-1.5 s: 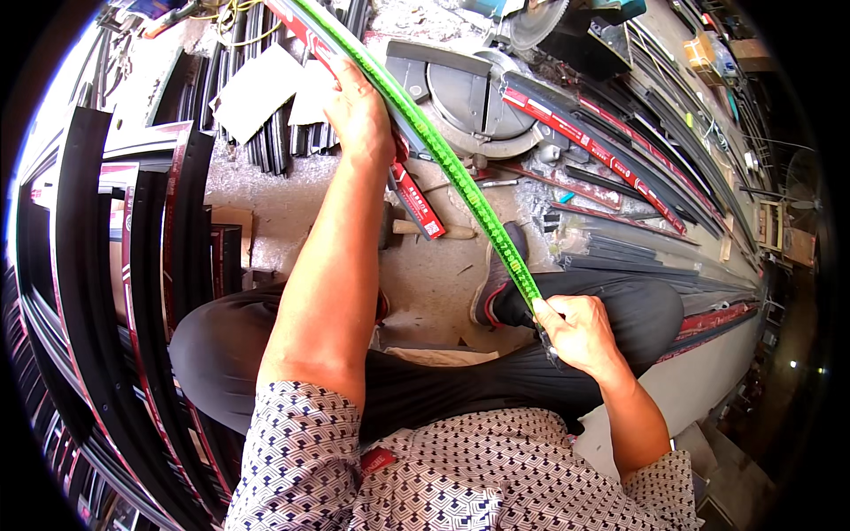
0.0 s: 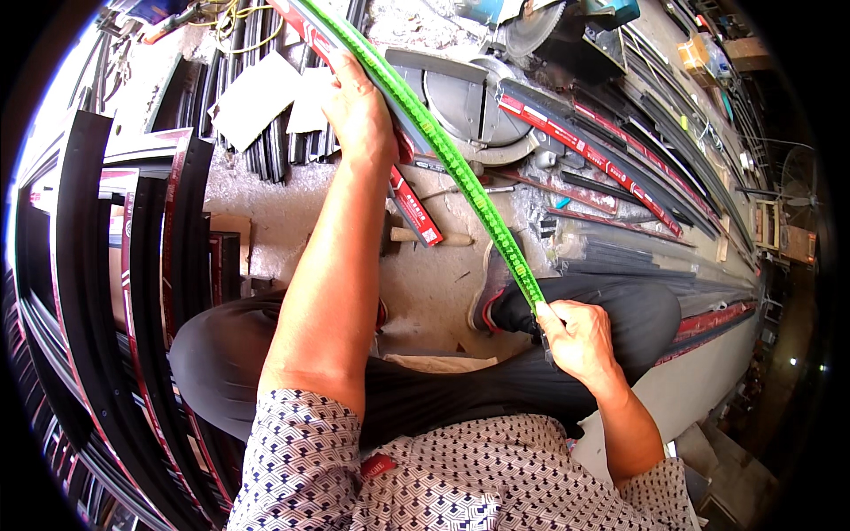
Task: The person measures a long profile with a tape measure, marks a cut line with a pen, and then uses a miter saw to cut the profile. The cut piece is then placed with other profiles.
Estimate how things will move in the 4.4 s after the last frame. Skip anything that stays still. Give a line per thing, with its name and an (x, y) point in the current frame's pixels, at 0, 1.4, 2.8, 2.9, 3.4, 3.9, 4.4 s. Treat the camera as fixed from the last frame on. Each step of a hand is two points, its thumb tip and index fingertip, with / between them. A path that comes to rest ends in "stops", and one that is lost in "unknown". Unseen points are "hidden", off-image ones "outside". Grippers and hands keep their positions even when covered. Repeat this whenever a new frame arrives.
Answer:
green tape measure: (449, 159) (419, 122) (424, 126) (425, 127) (438, 151) stops
black profile with red film: (343, 73) (343, 86) (344, 121) (344, 122) (345, 116) stops
left hand: (339, 54)/(368, 56) (377, 105)/(376, 125) (377, 159)/(360, 167) (378, 157)/(359, 165) (381, 134)/(362, 146) (379, 129)/(369, 141) (375, 117)/(375, 126)
right hand: (543, 307)/(553, 326) (537, 316)/(540, 331) (505, 287)/(510, 307) (505, 287)/(511, 307) stops

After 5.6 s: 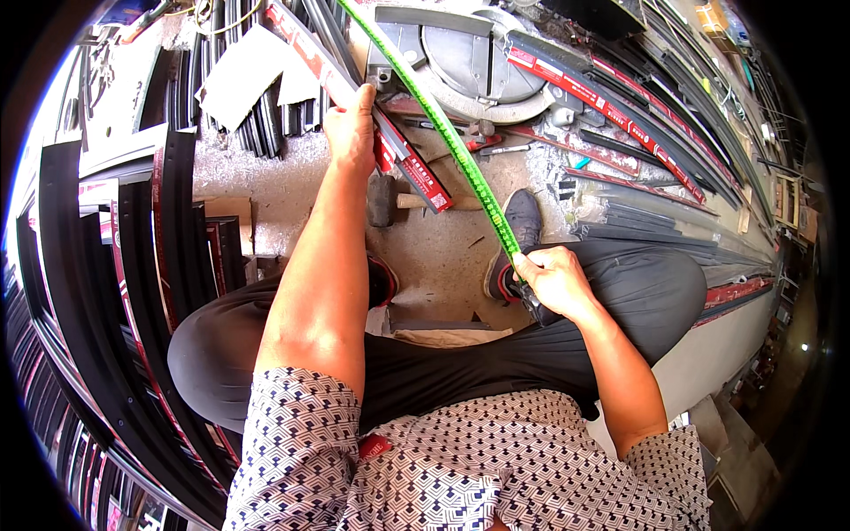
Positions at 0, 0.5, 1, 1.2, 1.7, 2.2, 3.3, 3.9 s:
green tape measure: (442, 123) (440, 124) (440, 125) (438, 125) (431, 116) (425, 103) stops
black profile with red film: (335, 82) (336, 84) (335, 85) (337, 84) (334, 83) (339, 78) (309, 92) (305, 94)
left hand: (369, 86)/(365, 100) (370, 87)/(367, 98) (370, 86)/(366, 100) (370, 86)/(369, 99) (369, 87)/(366, 100) (359, 92)/(367, 105) (314, 108)/(336, 109) (282, 106)/(325, 105)

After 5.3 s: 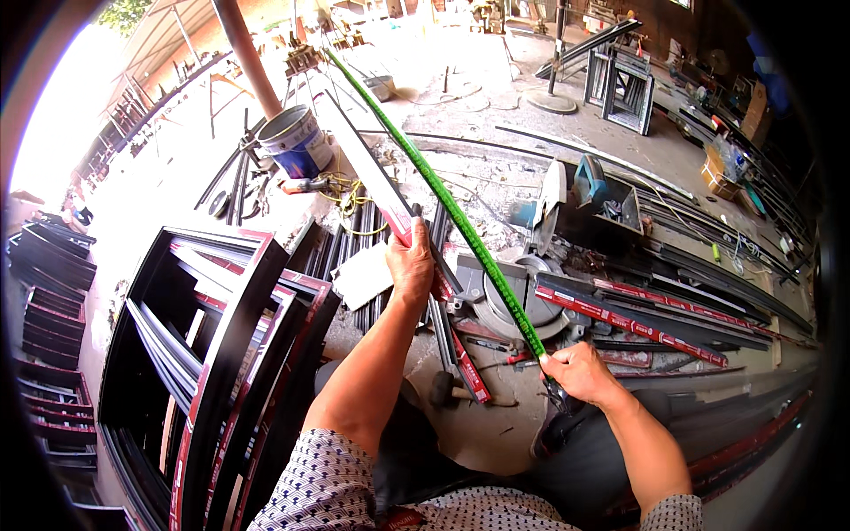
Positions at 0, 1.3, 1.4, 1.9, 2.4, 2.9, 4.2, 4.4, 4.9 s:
green tape measure: (454, 212) (423, 253) (423, 252) (422, 256) (430, 269) stops
black profile with red film: (388, 196) (360, 205) (361, 206) (358, 210) (360, 219) (355, 217) stops
left hand: (419, 221)/(424, 238) (387, 231)/(397, 239) (387, 232)/(399, 239) (383, 232)/(397, 241) (376, 228)/(391, 237) (373, 222)/(385, 230) (365, 216)/(380, 223) stops
right hand: (543, 360)/(547, 376) (534, 390)/(539, 400) (535, 391)/(539, 401) (535, 393)/(541, 403) (540, 387)/(554, 402) (542, 385)/(558, 401) (547, 378)/(562, 394) stops

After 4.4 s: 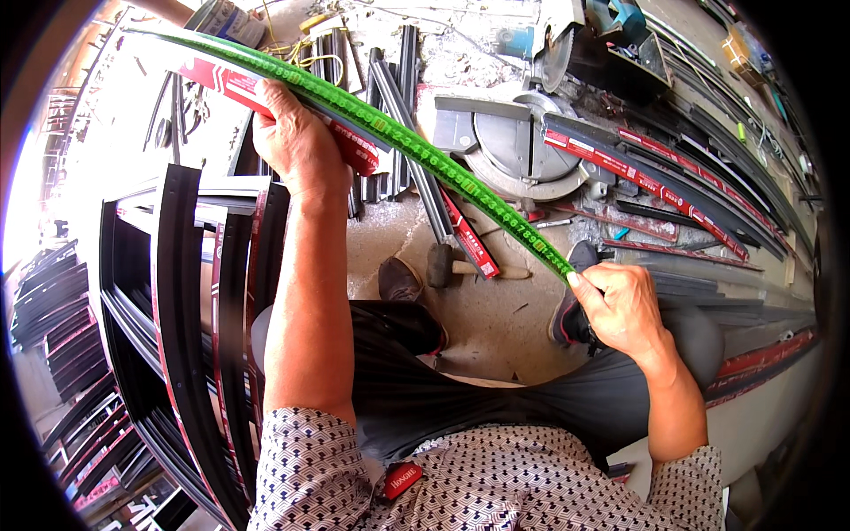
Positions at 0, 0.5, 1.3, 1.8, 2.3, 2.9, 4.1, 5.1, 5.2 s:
green tape measure: (380, 126) (385, 129) (386, 130) (386, 130) (386, 131) (390, 132) (504, 135) (506, 123) (507, 126)
black profile with red film: (242, 88) (245, 89) (245, 89) (245, 89) (246, 89) (249, 89) (388, 157) (406, 139) (395, 144)
left hand: (265, 83)/(293, 82) (267, 81)/(294, 83) (266, 82)/(295, 82) (265, 82)/(295, 84) (266, 81)/(296, 83) (272, 83)/(297, 81) (422, 193)/(408, 204) (439, 201)/(412, 202) (429, 200)/(405, 204)

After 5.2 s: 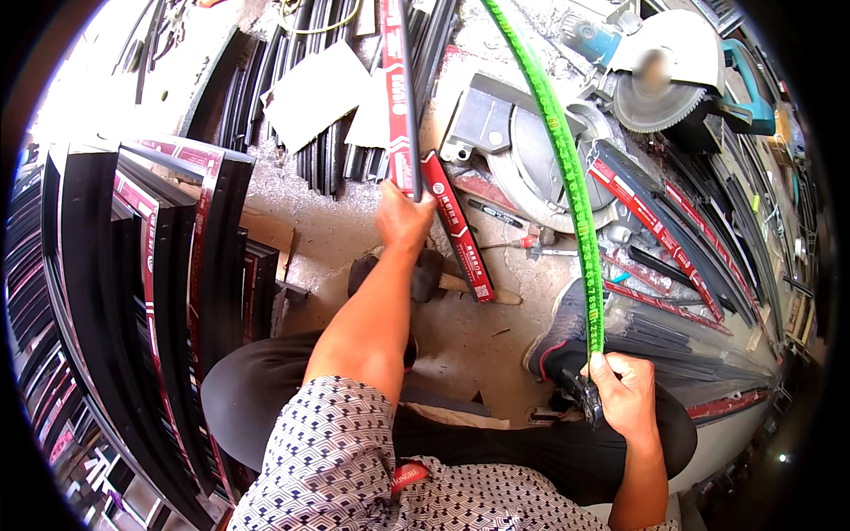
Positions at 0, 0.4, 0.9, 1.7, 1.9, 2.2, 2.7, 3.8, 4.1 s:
green tape measure: (564, 146) (562, 150) (544, 129) (553, 122) (550, 129) (550, 134) (549, 125) (551, 102) (537, 79)
black profile with red film: (401, 113) (361, 110) (349, 119) stops
black profile with red film: (425, 73) (425, 73) (425, 73) (429, 47) (423, 50) (423, 42) (425, 53) (470, 41) outside
left hand: (428, 192)/(396, 189) (377, 179)/(352, 176) (394, 164)/(373, 155) (402, 164)/(381, 151) (394, 158)/(378, 154) (391, 137)/(402, 153) (435, 148)/(447, 160) (501, 150)/(502, 168) (512, 141)/(517, 172)

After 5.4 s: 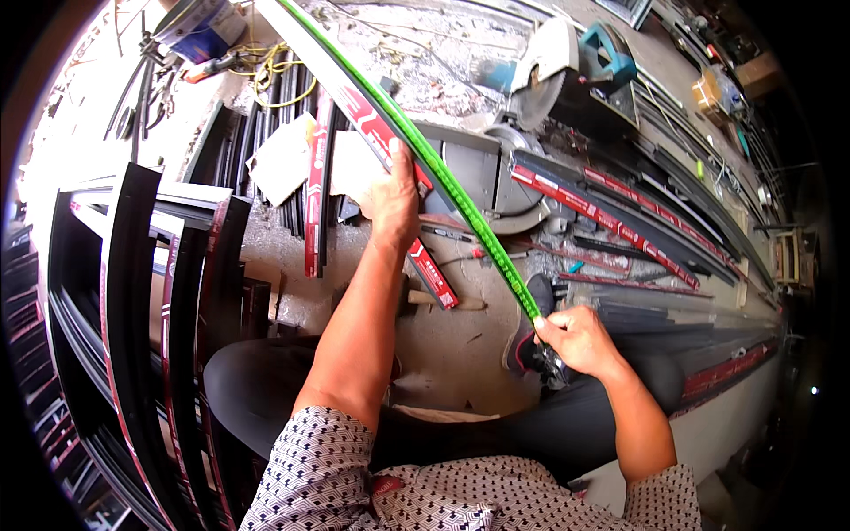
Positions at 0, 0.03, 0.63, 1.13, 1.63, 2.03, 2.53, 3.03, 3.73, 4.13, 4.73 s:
green tape measure: (428, 153) (429, 157) (435, 167) (431, 166) (433, 167) (430, 167) (428, 166) (430, 169) (428, 172) (428, 173) (442, 171)
black profile with red film: (361, 112) (362, 112) (367, 117) (364, 114) (365, 114) (365, 115) (362, 116) (362, 117) (361, 120) (360, 120) (366, 133)
left hand: (398, 146)/(418, 160) (398, 144)/(416, 158) (393, 141)/(409, 139) (390, 139)/(411, 136) (391, 138)/(406, 132) (391, 138)/(404, 128) (388, 138)/(407, 131) (390, 139)/(402, 129) (389, 143)/(401, 131) (388, 142)/(400, 133) (393, 162)/(402, 164)

